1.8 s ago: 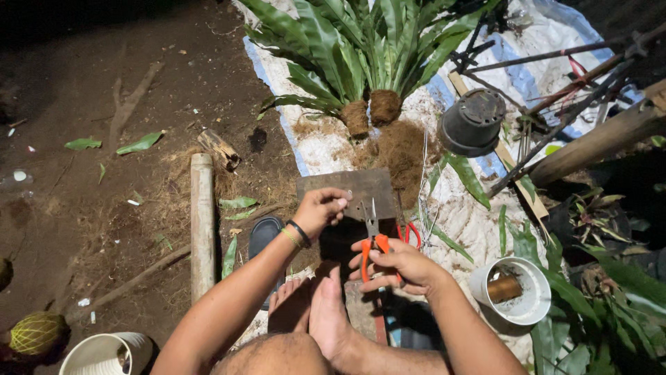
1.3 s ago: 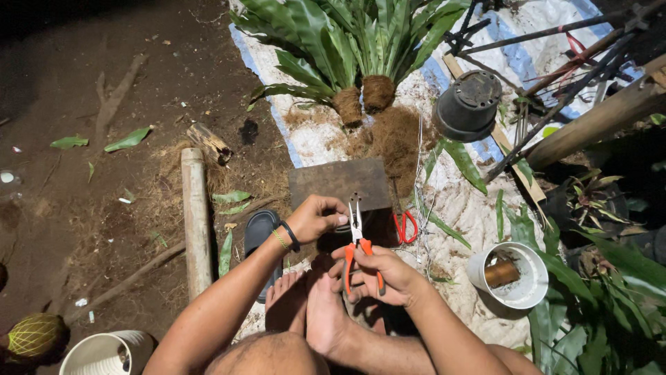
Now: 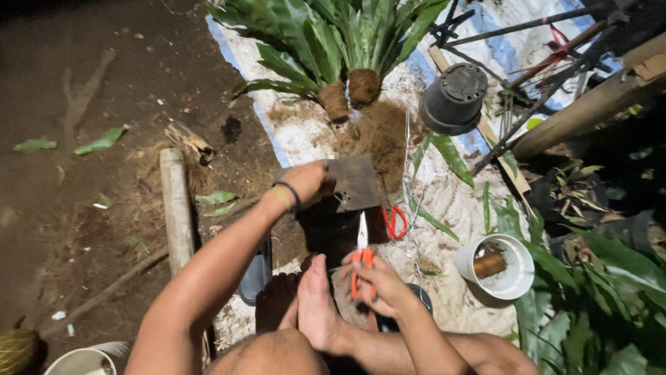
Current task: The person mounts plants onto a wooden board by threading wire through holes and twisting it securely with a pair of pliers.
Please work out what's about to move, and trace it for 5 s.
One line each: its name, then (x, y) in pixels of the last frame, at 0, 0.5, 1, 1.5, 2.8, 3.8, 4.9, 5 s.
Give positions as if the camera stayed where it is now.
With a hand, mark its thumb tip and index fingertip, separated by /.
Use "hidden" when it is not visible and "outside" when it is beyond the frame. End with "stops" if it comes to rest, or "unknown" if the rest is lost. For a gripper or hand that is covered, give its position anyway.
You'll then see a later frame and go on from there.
orange-handled needle-nose pliers: (363, 252) (374, 182) (378, 186) (381, 186) (379, 188) (378, 188) stops
short hooked wire piece: hidden hidden (348, 186) (343, 191) hidden (342, 203) (346, 215) (347, 215)
left hand: (324, 191)/(327, 184) (343, 183)/(343, 182) (343, 185)/(351, 164) (333, 182)/(339, 168) (326, 221)/(349, 191) (335, 215)/(334, 209) (337, 211)/(341, 206) (338, 213)/(339, 206)
right hand: (355, 258)/(347, 259) (360, 201)/(378, 186) (355, 202)/(381, 189) stops

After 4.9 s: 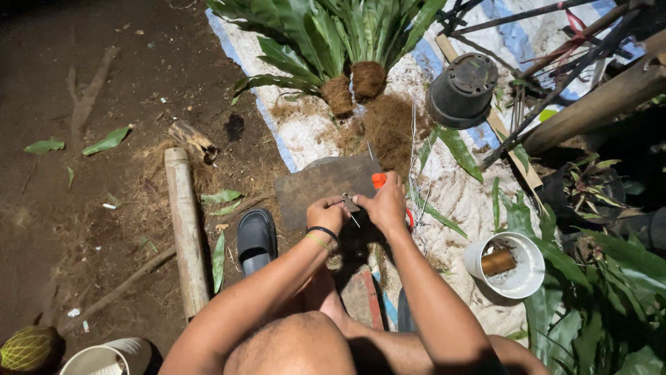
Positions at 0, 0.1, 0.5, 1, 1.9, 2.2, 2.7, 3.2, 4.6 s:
orange-handled needle-nose pliers: (378, 177) (378, 177) (378, 176) (377, 176) (379, 177) (407, 206) (393, 236) (364, 229) (364, 226)
left hand: (341, 205)/(344, 199) (342, 206)/(343, 199) (352, 214)/(342, 196) (334, 228)/(359, 212) (335, 222)/(354, 216) (343, 244)/(345, 221) (348, 242)/(359, 218) (344, 212)/(360, 222) (356, 231)/(359, 234)
right hand: (356, 198)/(383, 179) (356, 198)/(383, 179) (356, 197)/(382, 179) (356, 197)/(380, 179) (357, 197)/(380, 180) (395, 213)/(397, 211) (411, 246)/(401, 232) (378, 231)/(379, 231) (383, 237)/(381, 227)

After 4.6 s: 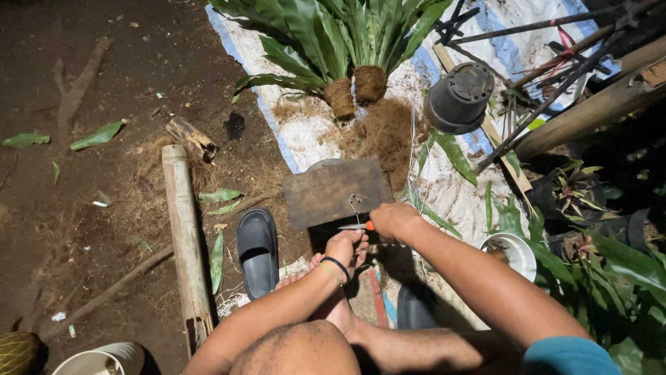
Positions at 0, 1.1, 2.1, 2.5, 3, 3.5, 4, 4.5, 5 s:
orange-handled needle-nose pliers: (367, 226) (370, 222) (403, 244) (392, 245) (371, 229) (369, 227) (387, 231) (370, 226) (370, 226)
left hand: (358, 231)/(361, 234) (358, 230)/(360, 231) (354, 231)/(357, 230) (354, 232)/(357, 231) (355, 232)/(358, 233) (355, 234)/(357, 236) (355, 224)/(367, 219) (350, 204)/(369, 222) (348, 236)/(351, 235)
right hand: (387, 236)/(384, 227) (388, 231)/(385, 224) (408, 260)/(390, 251) (391, 259)/(392, 250) (389, 240)/(382, 230) (387, 237)/(377, 225) (408, 236)/(395, 232) (384, 230)/(379, 226) (392, 241)/(387, 229)

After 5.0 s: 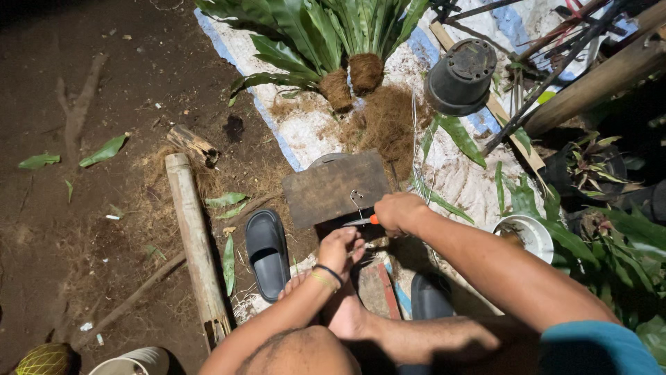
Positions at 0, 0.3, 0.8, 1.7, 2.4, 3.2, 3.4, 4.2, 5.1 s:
orange-handled needle-nose pliers: (371, 220) (372, 218) (392, 228) (420, 253) (402, 224) (376, 201) (367, 203) (385, 236) hidden
short hooked wire piece: (357, 206) (356, 205) (355, 196) (355, 196) (355, 196) (352, 193) (348, 192) (325, 192) hidden
left hand: (351, 231)/(355, 229) (361, 227)/(363, 228) (370, 246)/(371, 248) (389, 265)/(382, 264) (348, 203)/(348, 189) (341, 202)/(340, 177) (338, 193)/(337, 182) (319, 197)/(320, 188) outside
right hand: (395, 234)/(390, 222) (395, 228)/(391, 219) (413, 236)/(410, 234) (400, 258)/(407, 256) (381, 229)/(388, 230) (353, 205)/(363, 199) (343, 210)/(352, 203) (375, 239)/(374, 240) (337, 236)/(338, 237)

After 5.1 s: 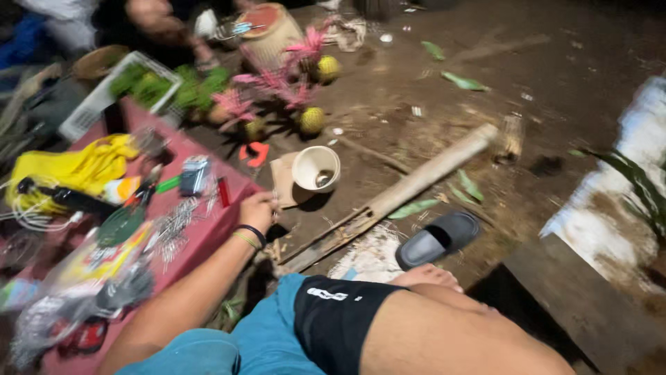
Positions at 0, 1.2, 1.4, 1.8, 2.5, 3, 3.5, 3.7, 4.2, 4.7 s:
tangled bundle of silver wire: outside outside outside outside outside outside outside outside outside (654, 269)
left hand: (274, 203)/(279, 197) (447, 315)/(481, 326) (482, 359)/(505, 357) (495, 372)/(508, 371) outside outside outside outside outside (571, 299)/(571, 300)
right hand: (494, 341)/(492, 343) outside outside outside outside outside outside outside outside outside

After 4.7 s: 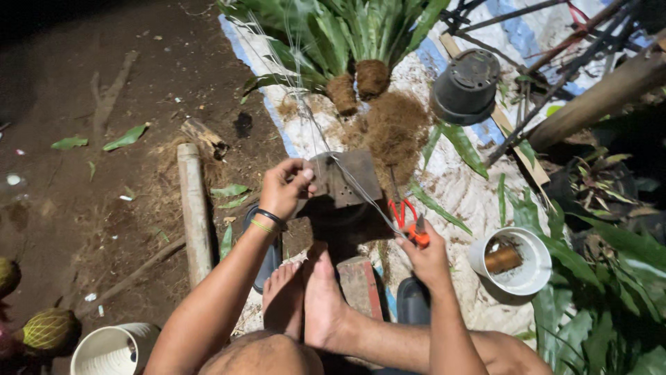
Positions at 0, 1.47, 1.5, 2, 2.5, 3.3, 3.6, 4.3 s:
orange-handled needle-nose pliers: (418, 233) (452, 234) (451, 232) (422, 225) (443, 224) (503, 237) (525, 245) (417, 227)
tangled bundle of silver wire: (305, 112) (350, 189) (357, 192) (388, 224) (397, 227) (421, 245) (379, 248) (383, 232)
long silver wire strand: (366, 196) (418, 142) stops
left hand: (309, 172)/(311, 171) (324, 242)/(330, 241) (329, 245)/(335, 245) (355, 268)/(359, 270) (351, 279)/(353, 279) (330, 295)/(331, 298) (299, 288)/(301, 293) (311, 280)/(313, 287)
right hand: (398, 241)/(404, 232) (433, 235)/(442, 236) (432, 231)/(440, 233) (393, 230)/(403, 223) (413, 222)/(421, 220) (473, 222)/(485, 225) (498, 228)/(514, 233) (398, 240)/(402, 228)

